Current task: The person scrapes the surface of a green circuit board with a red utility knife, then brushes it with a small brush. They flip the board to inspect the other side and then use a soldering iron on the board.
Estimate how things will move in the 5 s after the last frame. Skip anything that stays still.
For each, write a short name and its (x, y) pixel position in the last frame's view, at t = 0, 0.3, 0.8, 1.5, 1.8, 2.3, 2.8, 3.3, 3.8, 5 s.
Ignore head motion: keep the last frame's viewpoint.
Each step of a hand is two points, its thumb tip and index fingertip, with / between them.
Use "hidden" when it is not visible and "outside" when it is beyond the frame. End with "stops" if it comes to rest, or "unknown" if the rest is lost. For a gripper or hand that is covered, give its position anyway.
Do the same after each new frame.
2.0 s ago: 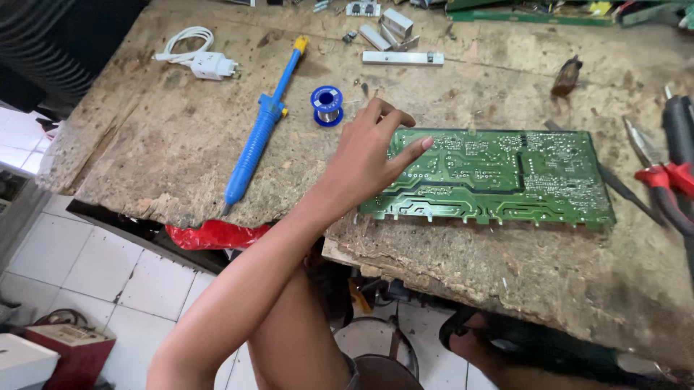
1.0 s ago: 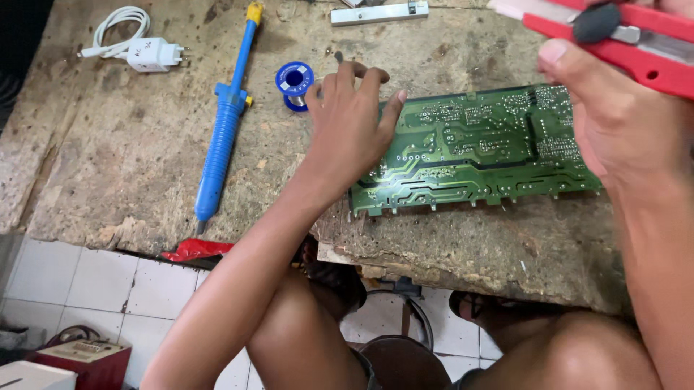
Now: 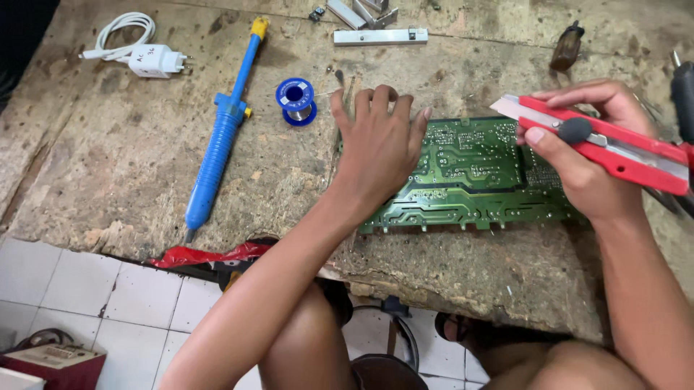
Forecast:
red utility knife: (599, 145) (650, 99) (546, 158) (523, 161) (515, 162) (500, 166) (498, 170) (500, 176) (503, 174) (536, 164)
green circuit board: (468, 173) (486, 172) (474, 165) (469, 161) (464, 159) (463, 161) stops
left hand: (428, 114)/(409, 108) (430, 120)/(412, 114) (416, 142)/(437, 119) (386, 168)/(434, 132) (422, 148)/(421, 108) (419, 247)/(419, 106) (420, 241)/(424, 106) (420, 241)/(427, 111) (418, 239)/(428, 113) (418, 237)/(419, 111)
right hand: (529, 126)/(553, 105) (572, 97)/(623, 49) (487, 142)/(505, 123) (468, 147)/(484, 129) (462, 148)/(475, 130) (452, 150)/(462, 137) (450, 151)/(464, 139) (456, 156)/(470, 140) (459, 155)/(474, 139) (479, 140)/(503, 129)

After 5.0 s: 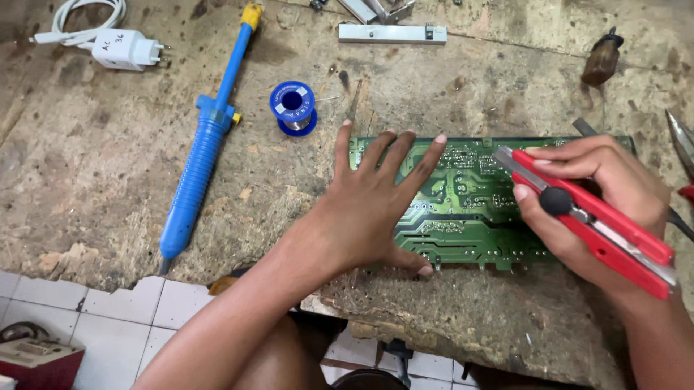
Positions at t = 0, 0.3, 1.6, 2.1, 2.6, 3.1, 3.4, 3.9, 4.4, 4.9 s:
red utility knife: (588, 220) (561, 223) (549, 224) (547, 230) (536, 232) stops
left hand: (430, 279)/(442, 138) (430, 279)/(442, 139) (431, 279)/(441, 138) (432, 280)/(443, 140) (430, 280)/(443, 140) (430, 280)/(442, 140) (431, 279)/(441, 139) (430, 278)/(436, 138) (426, 280)/(431, 140) (428, 279)/(423, 141)
right hand: (516, 181)/(546, 171) (496, 192)/(514, 179) (485, 193)/(508, 181) (489, 198)/(508, 187) (481, 199)/(501, 187) (481, 197)/(501, 185) (480, 199)/(502, 189) (483, 197)/(504, 188) stops

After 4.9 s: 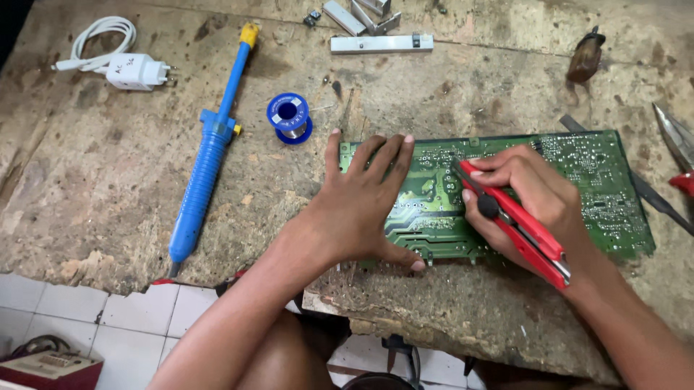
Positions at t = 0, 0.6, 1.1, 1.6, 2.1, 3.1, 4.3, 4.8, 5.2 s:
red utility knife: (514, 221) (512, 224) (519, 223) (529, 225) (523, 224) (526, 223) (533, 218) (528, 220) (523, 222)
right hand: (466, 190)/(484, 181) (469, 193)/(482, 186) (471, 195)/(487, 183) (477, 197)/(495, 186) (474, 191)/(492, 184) (476, 193)/(495, 188) (481, 190)/(500, 183) (476, 190)/(497, 185) (474, 193)/(494, 186)

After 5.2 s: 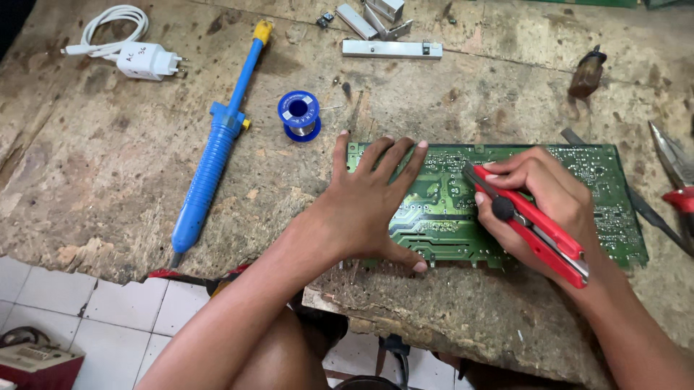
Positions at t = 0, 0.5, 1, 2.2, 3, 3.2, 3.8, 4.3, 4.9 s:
red utility knife: (528, 224) (534, 227) (527, 227) (537, 230) (607, 232) (579, 245) (566, 244) (559, 247) (542, 221)
left hand: (422, 273)/(423, 144) (424, 273)/(421, 146) (423, 273)/(422, 145) (423, 273)/(421, 144) (419, 270)/(445, 133) (421, 268)/(437, 131) (422, 268)/(434, 133) (422, 267)/(432, 134) (419, 269)/(428, 134)
right hand: (481, 195)/(501, 189) (480, 198)/(498, 191) (477, 198)/(492, 190) (484, 201)/(504, 192) (530, 199)/(551, 180) (506, 221)/(521, 207) (494, 219)/(509, 211) (493, 225)/(509, 213) (484, 194)/(505, 181)

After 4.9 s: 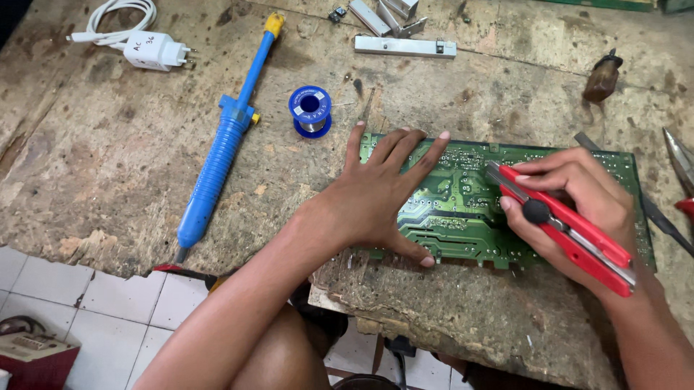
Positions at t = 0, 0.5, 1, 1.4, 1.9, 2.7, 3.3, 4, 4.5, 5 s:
red utility knife: (563, 227) (542, 232) (535, 229) (545, 231) (544, 232) (539, 230) (551, 233) (545, 230) (545, 235) (539, 233)
right hand: (502, 197)/(525, 185) (489, 203)/(513, 193) (487, 199)/(508, 189) (493, 202)/(518, 194) (494, 203)/(515, 192) (491, 200)/(515, 190) (497, 202)/(520, 198) (494, 201)/(515, 191) (494, 204)/(515, 194) (490, 198)/(510, 191)

